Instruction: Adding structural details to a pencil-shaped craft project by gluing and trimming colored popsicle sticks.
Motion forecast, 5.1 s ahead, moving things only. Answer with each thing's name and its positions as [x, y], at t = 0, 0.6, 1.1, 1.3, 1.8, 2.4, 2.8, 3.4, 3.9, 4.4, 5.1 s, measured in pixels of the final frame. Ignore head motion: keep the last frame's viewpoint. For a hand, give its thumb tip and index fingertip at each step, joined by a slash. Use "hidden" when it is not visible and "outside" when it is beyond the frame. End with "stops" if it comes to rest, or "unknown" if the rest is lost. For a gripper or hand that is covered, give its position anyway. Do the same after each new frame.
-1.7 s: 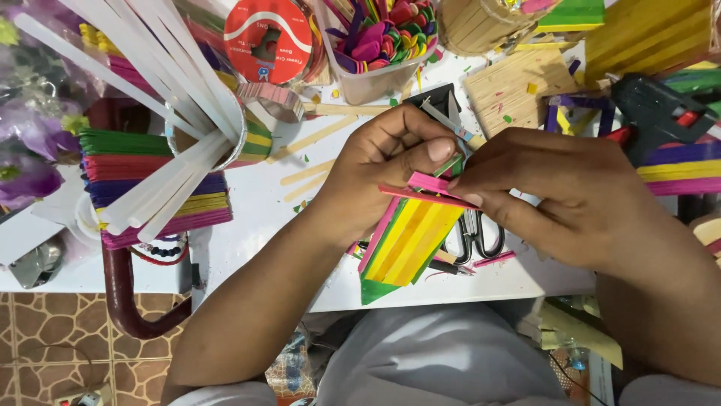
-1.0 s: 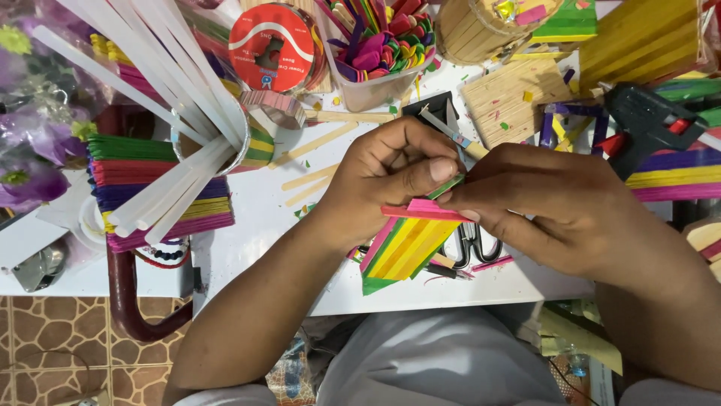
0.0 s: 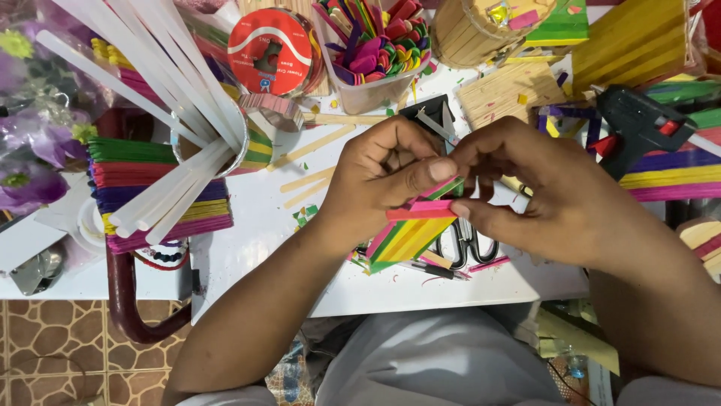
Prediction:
pencil-shaped popsicle stick craft: [412, 228] [453, 175] [452, 182] [451, 186] [443, 184] [443, 181] [447, 180] [449, 175] [456, 179] [464, 185] [463, 189]
short pink stick piece: [431, 206] [474, 161] [473, 150] [475, 148] [501, 128] [482, 178] [471, 205] [471, 205] [471, 205] hidden hidden
black hot glue gun: [639, 122] [639, 122] [639, 122] [639, 122] [639, 122] [639, 122] [639, 122] [649, 126] outside [666, 196] [629, 200]
left hand: [446, 166]/[424, 165] [456, 190]/[472, 127] [449, 178]/[459, 121] [451, 178]/[465, 126] [446, 175]/[452, 125] [440, 174]/[445, 125] [442, 174]/[447, 124] [443, 170]/[444, 120] [451, 176]/[454, 128] [455, 188]/[465, 129] [456, 187]/[465, 129]
right hand: [460, 211]/[460, 168] [496, 169]/[510, 127] [499, 169]/[493, 117] [504, 169]/[494, 112] [534, 149]/[536, 146] [537, 183]/[528, 179] [604, 172]/[611, 180] [591, 159]/[623, 179] [645, 175]/[649, 135] [637, 235]/[586, 221] [605, 237]/[568, 212]

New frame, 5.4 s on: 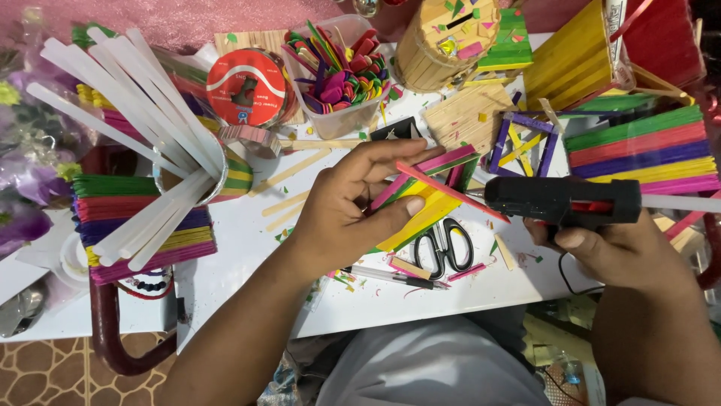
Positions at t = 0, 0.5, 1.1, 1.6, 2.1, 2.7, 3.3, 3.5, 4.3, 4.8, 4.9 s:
black hot glue gun: [562, 202] [565, 204] [571, 198] [565, 202] [570, 199] [571, 201] [555, 203] [544, 202] [543, 204] [539, 210] [541, 211]
left hand: [418, 201]/[421, 147] [417, 201]/[420, 149] [418, 200]/[422, 149] [419, 201]/[422, 149] [419, 203]/[422, 152] [419, 204]/[423, 152] [429, 211]/[434, 159] stops
right hand: [562, 240]/[534, 214] [563, 239]/[534, 222] [561, 235]/[536, 226] [555, 242]/[535, 230] [559, 239]/[536, 225] [560, 239]/[536, 223] [552, 247]/[531, 221] [547, 247]/[529, 221] [545, 245]/[530, 219] [532, 247]/[536, 232] [534, 247]/[540, 232]

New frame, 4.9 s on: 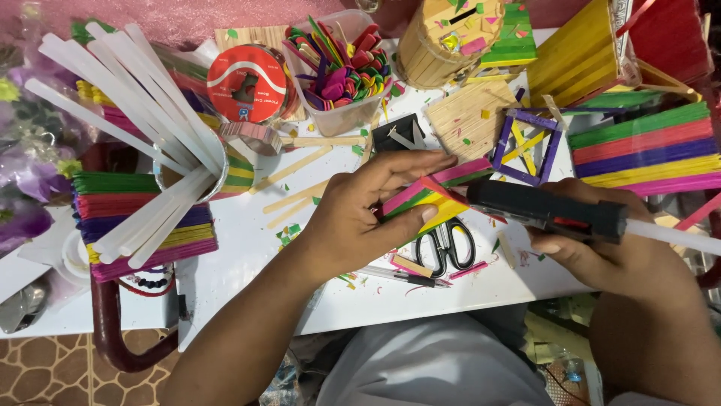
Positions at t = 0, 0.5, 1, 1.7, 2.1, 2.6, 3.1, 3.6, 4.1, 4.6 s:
pencil-shaped popsicle stick craft: [433, 201] [433, 200] [431, 200] [430, 198] [430, 198] [429, 198] [429, 199] [430, 200] [416, 182] [366, 161]
black hot glue gun: [546, 210] [547, 211] [558, 209] [545, 208] [550, 207] [554, 210] [550, 207] [556, 204] [671, 160] [582, 130]
left hand: [430, 211]/[437, 158] [430, 210]/[436, 157] [428, 210]/[434, 155] [426, 209]/[435, 154] [426, 208]/[432, 154] [427, 208]/[433, 153] [426, 209]/[433, 153] [427, 211]/[433, 155] [413, 189]/[410, 135] [352, 162]/[322, 100]
right hand: [537, 245]/[543, 231] [539, 246]/[540, 228] [549, 241]/[547, 219] [539, 243]/[541, 227] [544, 239]/[544, 219] [545, 241]/[545, 223] [544, 240]/[545, 222] [550, 239]/[538, 220] [655, 202]/[624, 189] [559, 157]/[568, 158]

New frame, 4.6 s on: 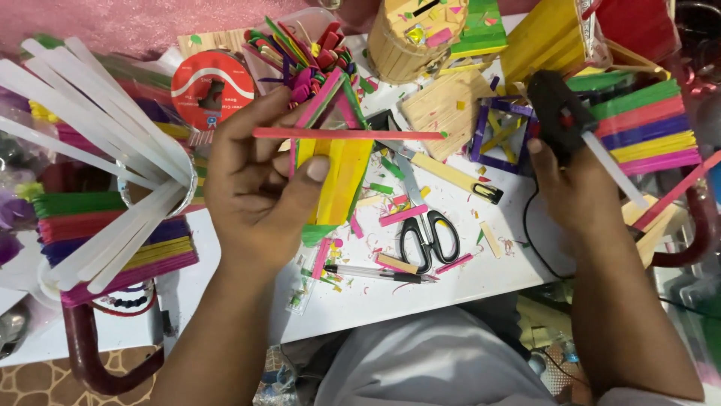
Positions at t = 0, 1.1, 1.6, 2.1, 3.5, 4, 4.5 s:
pencil-shaped popsicle stick craft: [332, 164] [326, 161] [349, 168] [355, 168] [396, 191] [397, 192] [402, 195]
short pink stick piece: [403, 214] [403, 214] [403, 214] [396, 216] [392, 179] [395, 179] [400, 187]
black hot glue gun: [559, 115] [541, 108] stops
left hand: [317, 166]/[282, 105] [312, 162]/[265, 102] [343, 170]/[310, 109] [348, 169]/[318, 109] [392, 197]/[381, 136] [394, 200]/[383, 138] [397, 204]/[385, 138]
right hand: [536, 144]/[545, 144] [361, 329]/[329, 290] [417, 210]/[419, 204] [422, 220]/[422, 209] [458, 176]/[446, 173] [451, 181]/[454, 175] [457, 189]/[466, 134]

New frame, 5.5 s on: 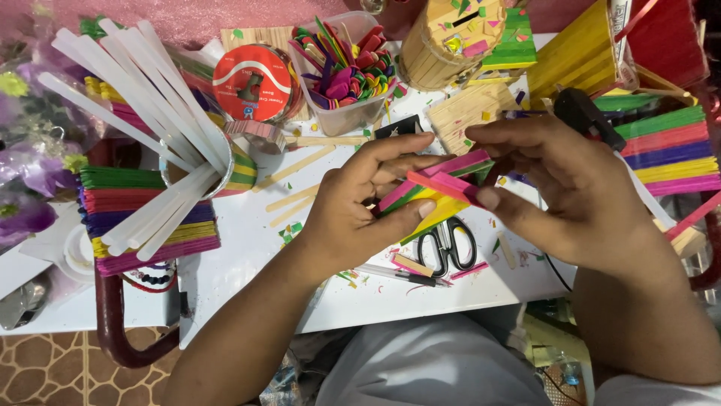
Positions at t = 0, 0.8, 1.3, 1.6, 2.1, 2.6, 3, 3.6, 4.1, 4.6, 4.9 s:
pencil-shaped popsicle stick craft: [435, 198] [381, 160] [385, 172] [410, 193] [419, 198] [429, 201] stops
short pink stick piece: [452, 183] [396, 119] [397, 123] [430, 155] [444, 168] [450, 180] stops
black hot glue gun: [585, 115] [585, 115] [585, 115] [579, 129] [634, 191] [575, 192] [554, 187] [554, 190] stops
left hand: [429, 207]/[426, 141] [372, 155]/[345, 92] [382, 170]/[371, 109] [412, 190]/[415, 129] [428, 199]/[437, 143] [437, 202]/[456, 159] [431, 204]/[444, 166] [434, 205]/[448, 168] [436, 205]/[451, 171] [434, 205]/[451, 162] [435, 206]/[449, 177]
right hand: [484, 195]/[478, 135] [514, 163]/[518, 170] [575, 181]/[585, 195] [549, 170]/[566, 163] [587, 202]/[580, 200] [578, 236]/[543, 214] [571, 239]/[542, 214] [572, 240]/[552, 206] [569, 240]/[550, 221] stops

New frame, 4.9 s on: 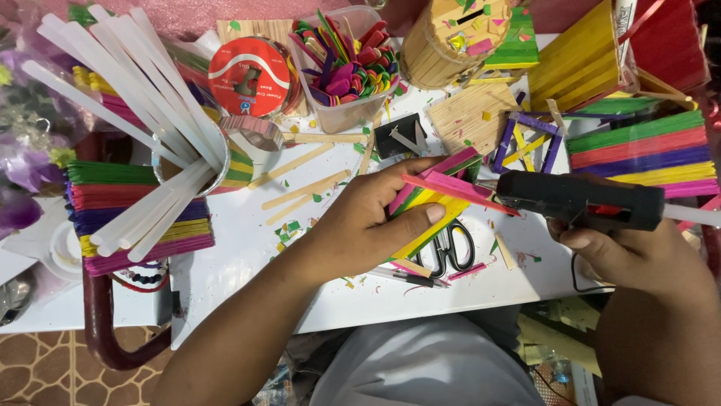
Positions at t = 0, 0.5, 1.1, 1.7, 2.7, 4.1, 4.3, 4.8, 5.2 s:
black hot glue gun: [579, 201] [584, 199] [582, 202] [579, 201] [559, 206] [564, 210] stops
left hand: [439, 209]/[453, 178] [440, 210]/[457, 174] [441, 212]/[454, 181] [442, 213]/[458, 176] [445, 217]/[466, 193] [443, 217]/[454, 183] stops
right hand: [572, 244]/[553, 221] [573, 240]/[556, 224] [570, 243]/[552, 223] [573, 240]/[549, 215] [553, 247]/[542, 215] [551, 244]/[553, 229] [550, 243]/[550, 222] [553, 245]/[558, 226] [552, 242]/[566, 231]

